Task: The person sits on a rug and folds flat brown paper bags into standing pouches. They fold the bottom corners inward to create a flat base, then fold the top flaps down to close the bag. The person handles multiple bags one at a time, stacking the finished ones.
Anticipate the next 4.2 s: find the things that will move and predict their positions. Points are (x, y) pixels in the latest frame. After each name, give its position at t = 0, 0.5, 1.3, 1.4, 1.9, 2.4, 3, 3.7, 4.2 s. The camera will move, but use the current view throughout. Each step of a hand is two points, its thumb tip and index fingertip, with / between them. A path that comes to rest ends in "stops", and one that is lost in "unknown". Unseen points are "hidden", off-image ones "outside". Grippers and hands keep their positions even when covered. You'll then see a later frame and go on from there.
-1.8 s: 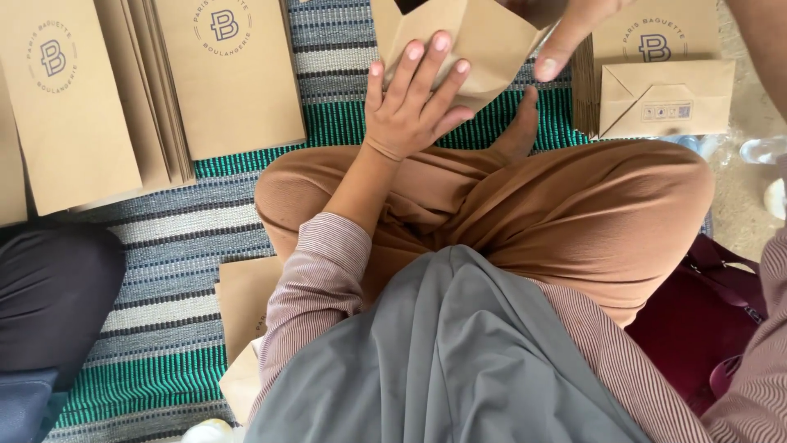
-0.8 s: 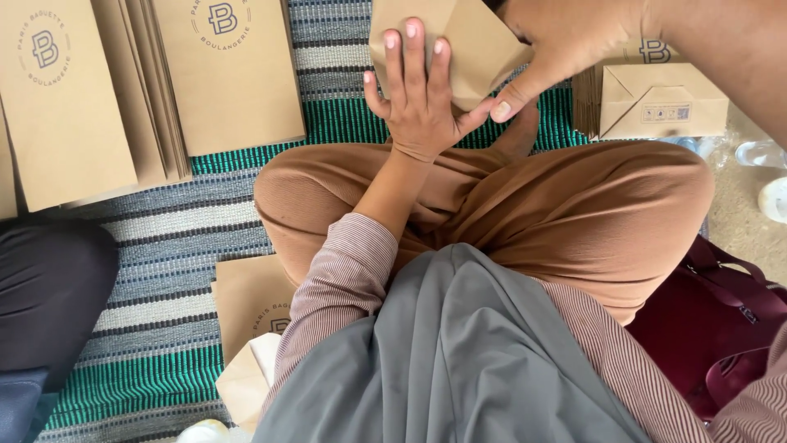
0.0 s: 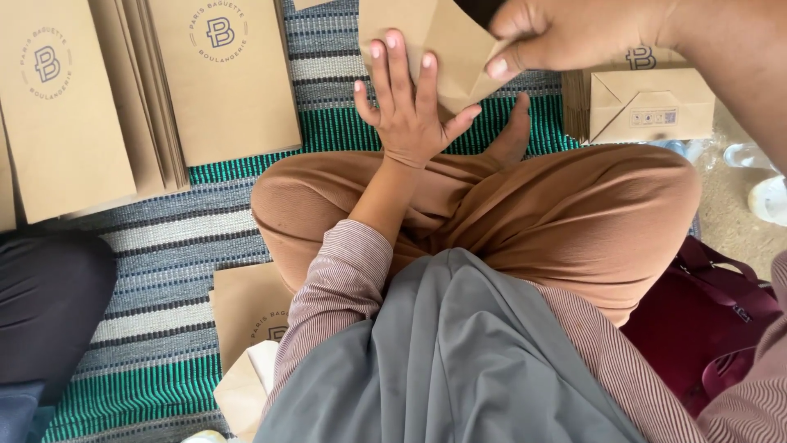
brown paper bag with partly folded base: (440, 47) (452, 43) (466, 51) (465, 47) (463, 38) (462, 41) (460, 43) (453, 43) (464, 46)
left hand: (479, 113)/(428, 58) (486, 110)/(454, 50) unknown

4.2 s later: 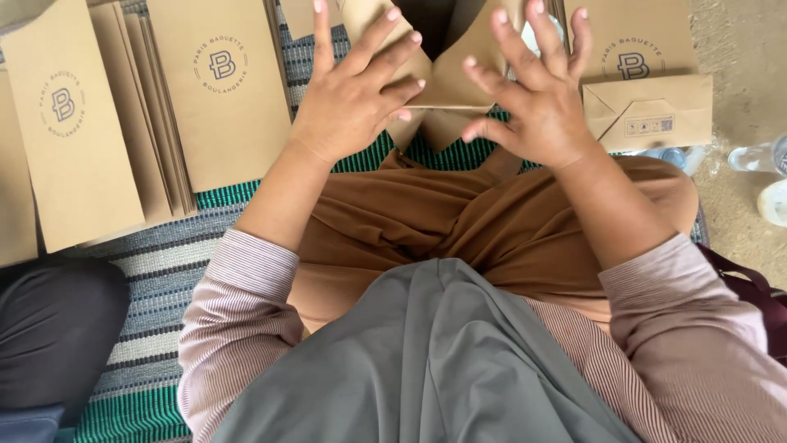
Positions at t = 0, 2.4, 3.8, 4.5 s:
brown paper bag with partly folded base: (445, 68) (411, 51) (416, 71) (520, 125)
left hand: (409, 114)/(421, 85) (432, 100)/(427, 74) (346, 78)/(293, 45) (437, 139)/(427, 112)
right hand: (454, 140)/(461, 57) (493, 50)/(487, 50) (507, 46)/(500, 65) (454, 121)/(451, 102)

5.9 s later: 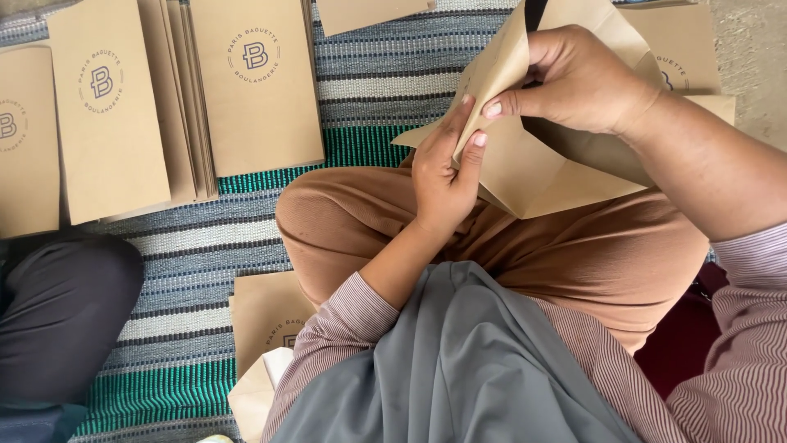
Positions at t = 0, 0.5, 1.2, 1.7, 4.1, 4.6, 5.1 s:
brown paper bag with partly folded base: (544, 123) (539, 125) (534, 123) (528, 128) (416, 70) (427, 71) (453, 74)
left hand: (481, 137)/(469, 100) (477, 135)/(467, 102) (472, 138)/(472, 107) (471, 139)/(475, 113) (326, 25)/(339, 10) (366, 50)/(369, 31) (402, 83)/(376, 48)
right hand: (488, 115)/(482, 89) (489, 86)/(478, 54) (501, 83)/(505, 86) (479, 99)/(495, 100) unknown

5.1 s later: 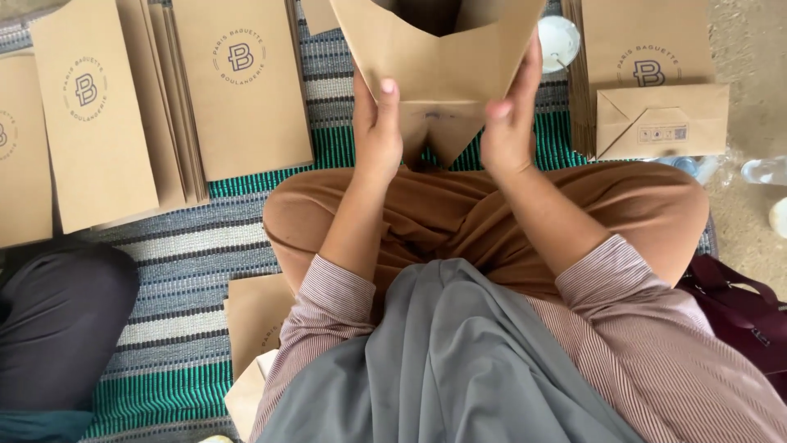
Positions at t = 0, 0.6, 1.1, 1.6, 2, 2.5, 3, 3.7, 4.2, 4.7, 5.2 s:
brown paper bag with partly folded base: (438, 71) (449, 77) (493, 66) (455, 19) (460, 52) (449, 45) (443, 50) (433, 39) (453, 67) (447, 74) (443, 66)
left hand: (386, 82)/(361, 47) (382, 122)/(339, 50) (501, 193)/(463, 158) (453, 108)/(395, 28) (387, 37)/outside (388, 71)/(365, 17) (347, 26)/(311, 8) (381, 117)/(392, 102) (323, 34)/(323, 28) (364, 86)/(366, 55) (398, 130)/(380, 92)
right hand: (505, 113)/(532, 26) (504, 153)/(560, 56) (647, 8)/outside unknown

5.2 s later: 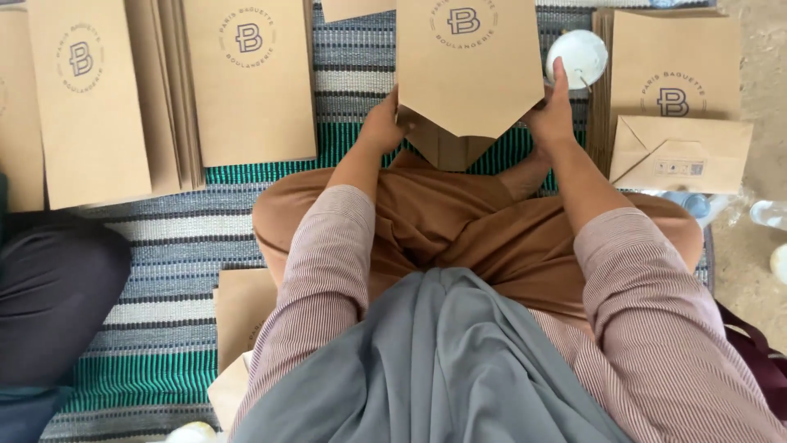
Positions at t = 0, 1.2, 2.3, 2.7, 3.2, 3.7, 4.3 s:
left hand: (411, 126)/(397, 84) (408, 114)/(398, 83) (416, 115)/(422, 89) (422, 119)/(426, 96) (416, 122)/(422, 101) (422, 121)/(401, 61) (408, 119)/(419, 81)
right hand: (512, 103)/(550, 62) (512, 104)/(518, 102) (519, 102)/(523, 88) (528, 110)/(530, 98) (532, 113)/(535, 111) (523, 105)/(548, 57) (527, 110)/(526, 71)

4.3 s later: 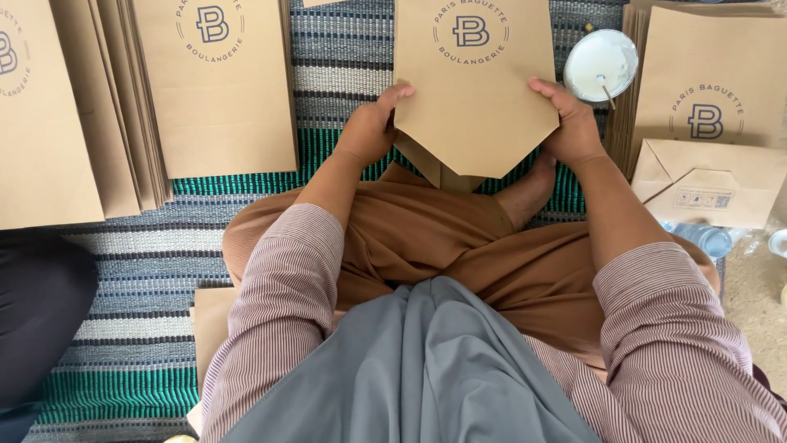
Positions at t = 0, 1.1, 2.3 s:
left hand: (393, 128)/(406, 85) (419, 144)/(410, 64) (418, 136)/(419, 62)

